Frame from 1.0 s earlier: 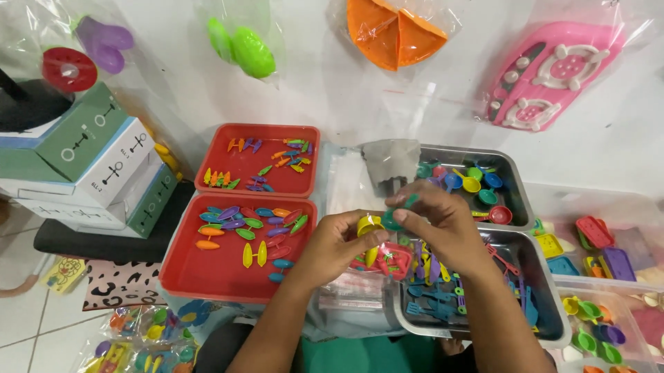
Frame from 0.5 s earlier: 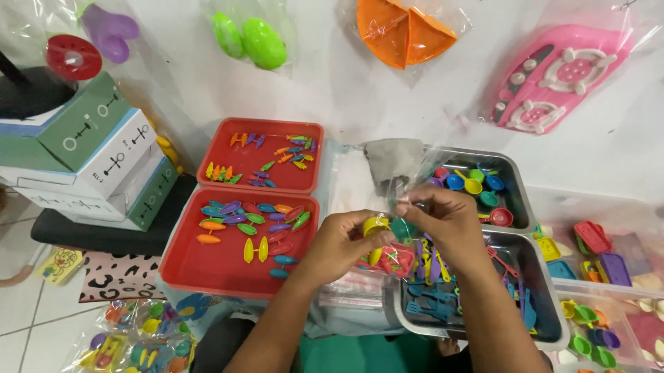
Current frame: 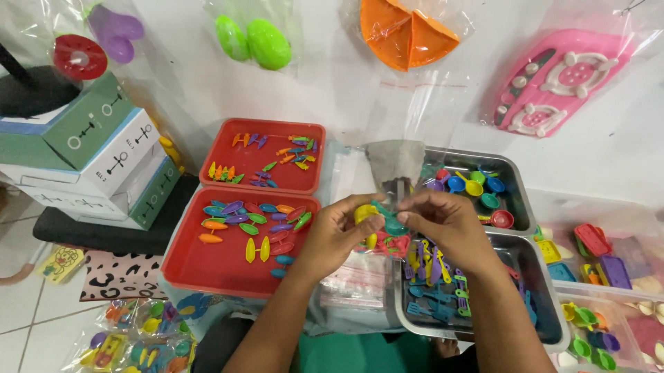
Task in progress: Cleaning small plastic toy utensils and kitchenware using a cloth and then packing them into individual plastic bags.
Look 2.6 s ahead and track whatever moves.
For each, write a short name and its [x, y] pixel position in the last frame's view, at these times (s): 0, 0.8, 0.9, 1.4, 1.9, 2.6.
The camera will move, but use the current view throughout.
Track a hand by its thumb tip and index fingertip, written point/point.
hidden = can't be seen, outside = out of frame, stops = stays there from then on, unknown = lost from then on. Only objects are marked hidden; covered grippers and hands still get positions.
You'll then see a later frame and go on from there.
clear plastic bag of toy kitchenware: [388, 209] [387, 196] [388, 197] [380, 208] [388, 217] [401, 219]
left hand: [381, 221]/[383, 204] [355, 198]/[367, 191] [356, 197]/[365, 190] [354, 198]/[330, 157] [361, 202]/[357, 185] [397, 241]/[396, 224]
right hand: [400, 218]/[396, 205] [421, 200]/[416, 192] [419, 203]/[416, 192] [414, 208]/[424, 186] [426, 200]/[426, 199] [479, 185]/[443, 180]

